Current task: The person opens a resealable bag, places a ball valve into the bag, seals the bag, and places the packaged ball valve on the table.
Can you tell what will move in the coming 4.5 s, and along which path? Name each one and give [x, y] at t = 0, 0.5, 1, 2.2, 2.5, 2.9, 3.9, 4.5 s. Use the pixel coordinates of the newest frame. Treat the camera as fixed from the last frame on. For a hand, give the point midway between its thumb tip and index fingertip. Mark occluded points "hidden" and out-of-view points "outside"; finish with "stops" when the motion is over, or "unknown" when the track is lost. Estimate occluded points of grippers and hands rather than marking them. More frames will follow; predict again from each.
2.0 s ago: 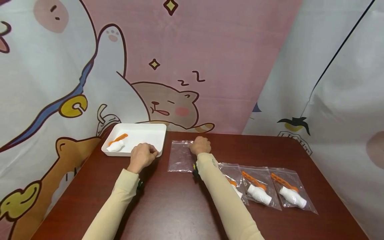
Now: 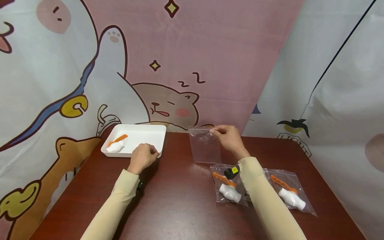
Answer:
clear resealable plastic bag: [205, 146] [207, 153] [204, 171] [196, 160] [197, 164] [197, 163] [193, 160] [201, 168]
left hand: [162, 154] [177, 145] [200, 155] [205, 161] [205, 163] [204, 162] [202, 162] [190, 165]
right hand: [215, 131] [215, 139] [209, 153] [200, 165] [200, 168] [204, 164] [209, 162] [223, 161]

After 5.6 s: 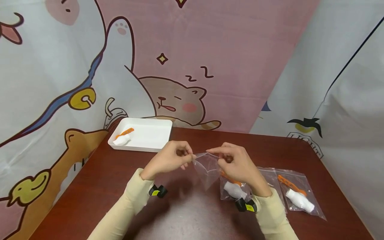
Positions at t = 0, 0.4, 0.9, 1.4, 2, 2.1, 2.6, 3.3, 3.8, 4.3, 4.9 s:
clear resealable plastic bag: [207, 168] [210, 168] [214, 166] [215, 166] [215, 168] stops
white ball valve with orange handle: [122, 138] [122, 138] [122, 138] [122, 138] [130, 135] [130, 135] [131, 133] [139, 128] [149, 131] [166, 131] [187, 134]
left hand: [198, 159] [181, 147] [152, 131] [139, 131] [130, 140] [130, 140] [130, 138] [141, 132] [151, 130] [166, 129] [183, 131]
right hand: [219, 156] [222, 153] [226, 149] [226, 149] [225, 152] [225, 152] [225, 152] [225, 153] stops

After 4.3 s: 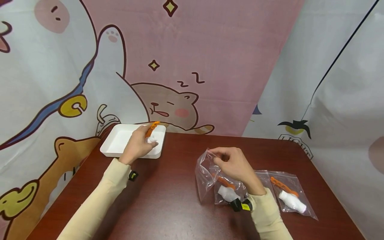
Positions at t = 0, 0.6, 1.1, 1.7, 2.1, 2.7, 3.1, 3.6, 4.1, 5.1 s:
clear resealable plastic bag: [207, 173] [207, 173] [207, 173] [205, 179] [207, 179] [211, 180] [211, 179] [210, 176] [208, 177] [202, 171]
white ball valve with orange handle: [151, 136] [167, 138] [184, 141] [209, 149] [215, 154] [216, 161] [215, 162] [216, 170] [215, 177] [209, 176]
left hand: [159, 134] [175, 136] [192, 138] [212, 146] [216, 153] [218, 162] [218, 165] [216, 163] [212, 158] [203, 155]
right hand: [215, 156] [215, 157] [215, 157] [212, 158] [213, 159] [214, 158] [214, 157] [214, 157] [211, 159] [221, 172]

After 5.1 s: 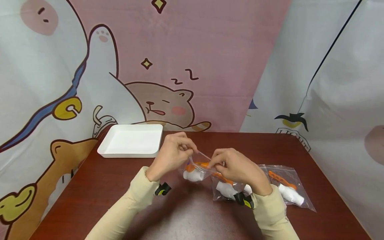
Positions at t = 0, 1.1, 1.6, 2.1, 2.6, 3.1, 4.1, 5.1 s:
clear resealable plastic bag: [197, 168] [208, 167] [205, 165] [203, 163] [203, 162] [201, 162] [198, 170] [199, 168]
white ball valve with orange handle: [195, 172] [211, 173] [207, 170] [205, 166] [203, 165] [200, 166] [199, 176] [199, 173]
left hand: [198, 152] [197, 163] [197, 152] [195, 150] [194, 149] [193, 150] [204, 157] [203, 156]
right hand: [216, 168] [224, 157] [225, 152] [223, 151] [222, 152] [221, 153] [205, 159] [208, 158]

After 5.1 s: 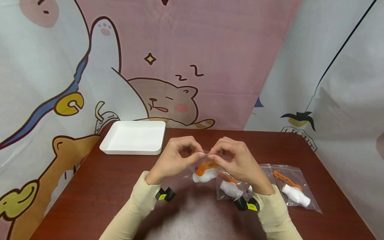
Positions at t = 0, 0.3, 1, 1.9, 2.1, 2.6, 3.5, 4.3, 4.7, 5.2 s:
clear resealable plastic bag: [204, 168] [205, 169] [203, 166] [200, 161] [200, 160] [199, 162] [202, 170] [195, 158] [197, 158] [195, 161]
white ball valve with orange handle: [205, 173] [206, 174] [204, 171] [200, 166] [200, 165] [199, 167] [203, 177] [196, 164] [198, 164] [196, 170]
left hand: [209, 156] [209, 157] [205, 153] [198, 147] [196, 146] [202, 149] [207, 155] [193, 145] [191, 141] [190, 141]
right hand: [214, 158] [213, 159] [216, 157] [223, 155] [226, 154] [223, 155] [213, 159] [221, 155] [222, 148] [219, 147]

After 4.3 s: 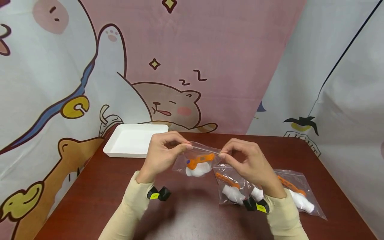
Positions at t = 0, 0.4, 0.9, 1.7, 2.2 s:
clear resealable plastic bag: [198, 161] [200, 161] [197, 164] [193, 185] [192, 187]
white ball valve with orange handle: [199, 167] [201, 167] [199, 173] [195, 194] [196, 194]
left hand: [196, 148] [194, 144] [193, 144] [190, 165] [190, 167]
right hand: [224, 158] [225, 151] [221, 150] [212, 167] [212, 169]

